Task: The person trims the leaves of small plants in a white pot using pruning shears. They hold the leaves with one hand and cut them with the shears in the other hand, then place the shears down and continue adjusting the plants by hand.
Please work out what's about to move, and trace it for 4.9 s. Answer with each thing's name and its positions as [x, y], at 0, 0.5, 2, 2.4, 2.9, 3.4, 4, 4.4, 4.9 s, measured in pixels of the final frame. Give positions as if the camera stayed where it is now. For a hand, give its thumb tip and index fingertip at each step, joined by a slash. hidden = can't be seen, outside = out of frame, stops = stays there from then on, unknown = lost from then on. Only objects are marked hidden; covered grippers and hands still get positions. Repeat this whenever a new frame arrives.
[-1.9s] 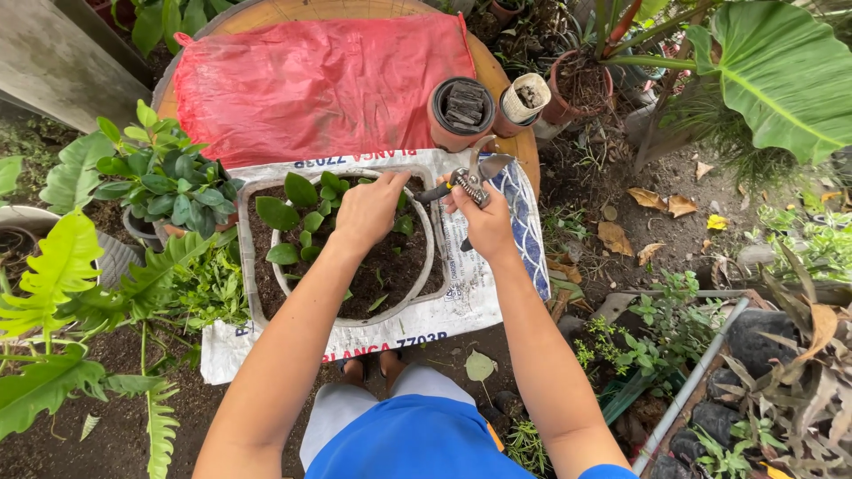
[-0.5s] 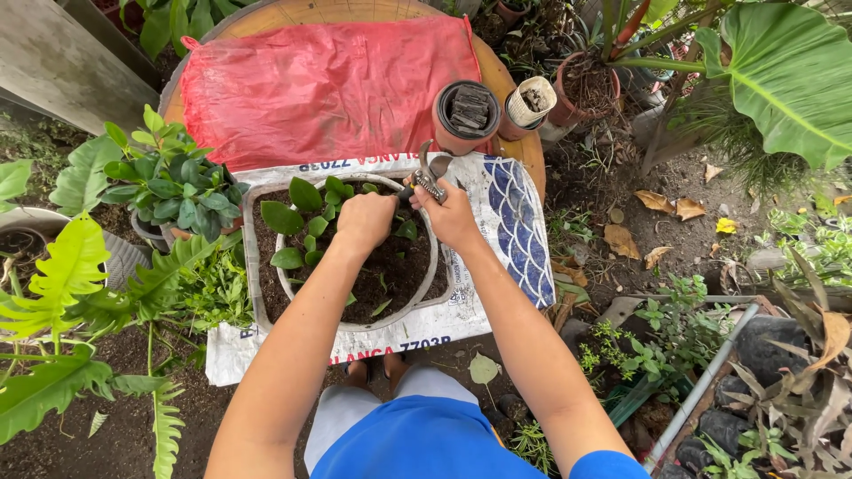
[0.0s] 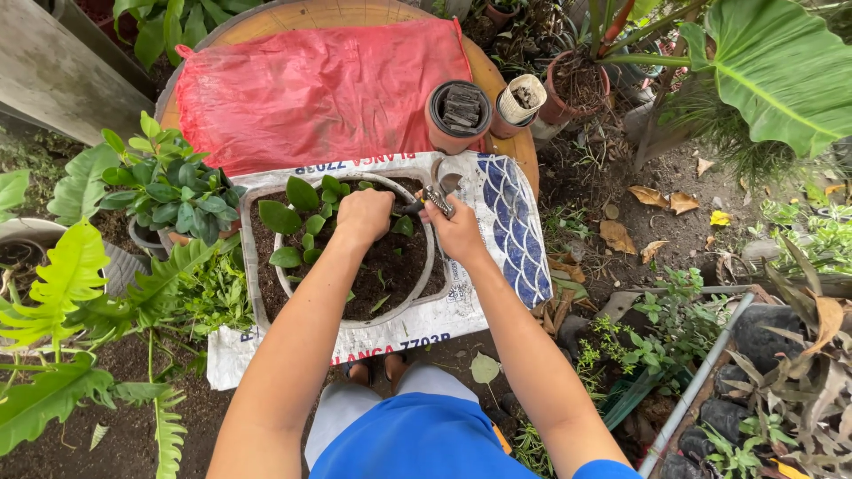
pruning shears: [437, 196] [458, 228] [440, 255] [434, 258] [441, 264] [427, 271] [428, 276] [428, 273] [430, 269]
left hand: [379, 213]/[387, 209] [381, 216]/[384, 209] [380, 332]/[364, 317] [386, 334]/[368, 321] [385, 329]/[366, 320] [386, 332]/[365, 324] [384, 333]/[366, 323] [371, 342]/[361, 330] [358, 344]/[327, 324]
right hand: [428, 204]/[424, 200] [446, 230]/[440, 224] [432, 261]/[425, 249] [425, 264]/[420, 253] [431, 268]/[424, 255] [411, 275]/[408, 267] stops

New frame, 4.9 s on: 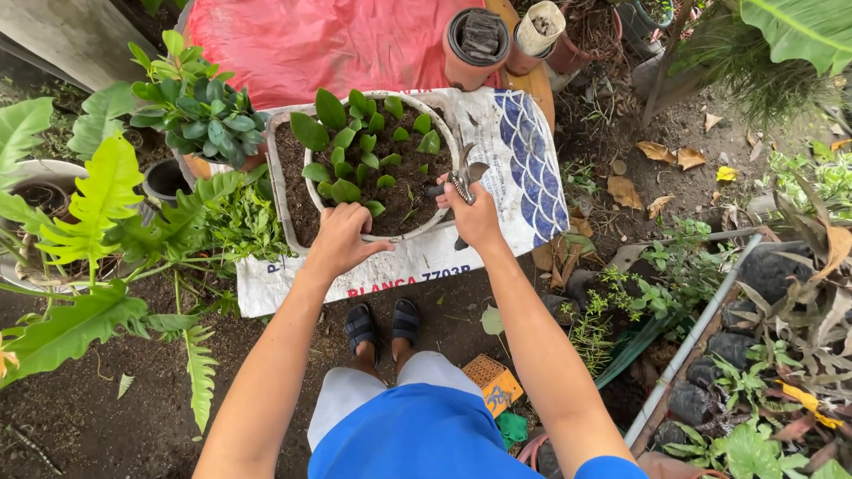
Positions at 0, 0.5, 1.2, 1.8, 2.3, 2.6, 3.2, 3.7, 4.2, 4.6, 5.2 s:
pruning shears: [461, 182] [458, 176] [443, 183] [436, 174] [441, 172] [431, 168] [433, 165] [424, 170] [442, 188] [445, 201] [455, 209]
right hand: [447, 185]/[441, 184] [447, 180]/[440, 177] [431, 187]/[423, 180] [425, 175]/[419, 169] [430, 176]/[423, 172] [421, 168]/[415, 160] [421, 167]/[415, 161] [414, 174]/[410, 167] [430, 191]/[425, 184] [434, 204]/[427, 195] [442, 212]/[431, 200]

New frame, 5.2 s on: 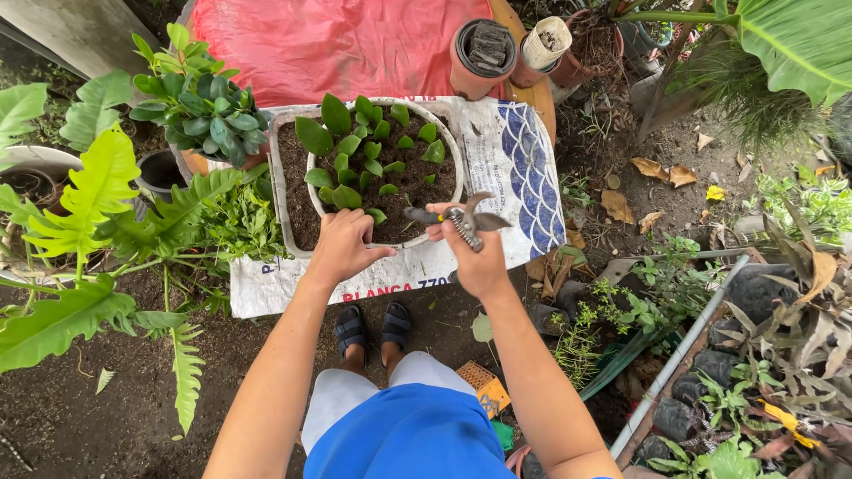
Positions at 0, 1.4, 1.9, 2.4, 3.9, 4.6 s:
pruning shears: [461, 221] [410, 243] [391, 226] [392, 224] [392, 238] [387, 223]
left hand: [394, 258]/[362, 245] [369, 251]/[365, 232] [370, 248]/[365, 221] [368, 249]/[360, 222] [374, 254]/[362, 219] [369, 257]/[358, 220]
right hand: [448, 224]/[437, 211] [397, 247]/[391, 232] [380, 225]/[375, 210] [377, 227]/[376, 214] [384, 240]/[382, 222] [376, 225]/[377, 208]

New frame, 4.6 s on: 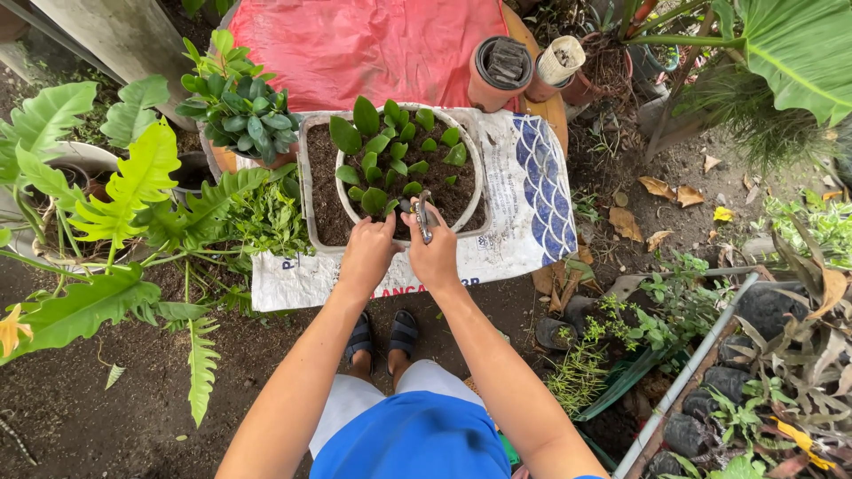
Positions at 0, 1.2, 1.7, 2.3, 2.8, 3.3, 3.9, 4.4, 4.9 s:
pruning shears: [421, 214] [486, 241] [509, 232] [489, 207] [481, 201] [475, 203] [474, 195] [463, 181] [453, 172]
left hand: [399, 248]/[390, 212] [415, 248]/[412, 235] [418, 230]/[424, 206] [419, 233]/[424, 207] [424, 225]/[436, 202] [424, 224]/[431, 196] [425, 218]/[432, 194] [416, 223]/[420, 191] [415, 221]/[420, 192]
right hand: [411, 215]/[412, 200] [470, 246]/[460, 232] [498, 233]/[490, 220] [479, 207]/[473, 199] [473, 202]/[469, 191] [466, 202]/[462, 191] [465, 195]/[459, 185] [454, 183]/[447, 174] [447, 175]/[439, 165]

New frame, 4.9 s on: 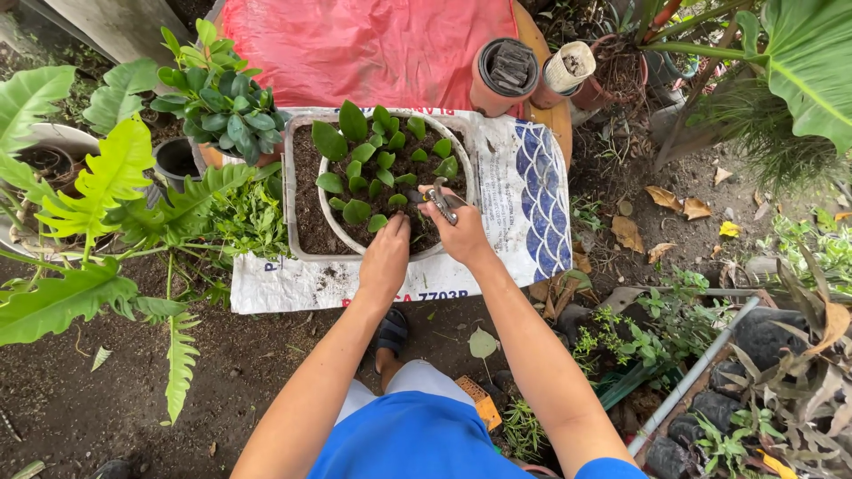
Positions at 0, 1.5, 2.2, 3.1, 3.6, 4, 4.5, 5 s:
pruning shears: [437, 200] [437, 189] [466, 204] [480, 193] [490, 187] [478, 183] [488, 192] [499, 191]
left hand: [395, 245]/[402, 215] [403, 251]/[410, 217] [428, 202]/[440, 188] [443, 203]/[437, 205] [440, 205]/[435, 207] [442, 209]/[436, 208] [439, 209]/[443, 210] [441, 182]/[445, 178]
right hand: [429, 203]/[423, 190] [429, 194]/[423, 181] [459, 210]/[453, 195] [471, 197]/[466, 186] [480, 192]/[476, 180] [470, 186]/[466, 173] [478, 198]/[475, 182] [490, 195]/[485, 186]

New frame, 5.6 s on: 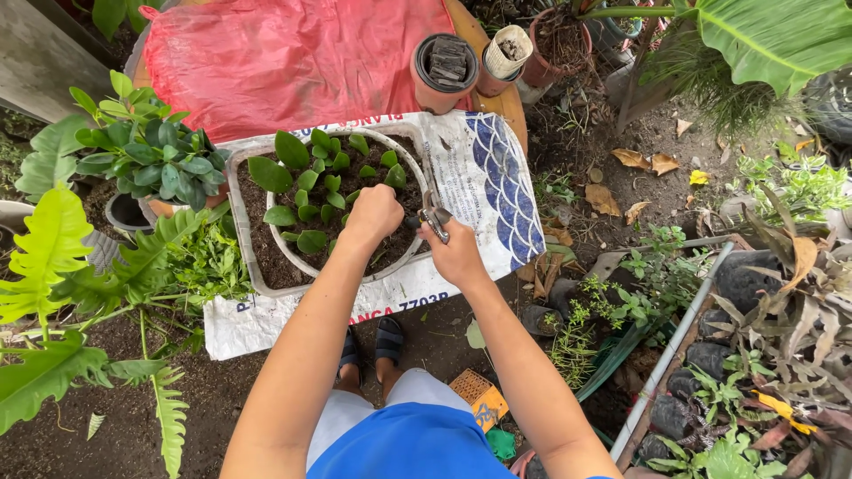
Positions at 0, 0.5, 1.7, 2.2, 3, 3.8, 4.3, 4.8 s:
pruning shears: [433, 220] [431, 221] [451, 176] [442, 171] [427, 159] [431, 153] [430, 166] [425, 130]
left hand: [390, 204]/[392, 206] [389, 208]/[387, 210] [384, 213]/[393, 208] [387, 212]/[394, 208] [386, 221]/[388, 221] stops
right hand: [423, 224]/[423, 217] [420, 229]/[421, 219] [439, 181]/[432, 172] [434, 175]/[423, 169] [417, 165]/[405, 158] [418, 163]/[408, 154] [424, 171]/[421, 157] [417, 137]/[409, 131]

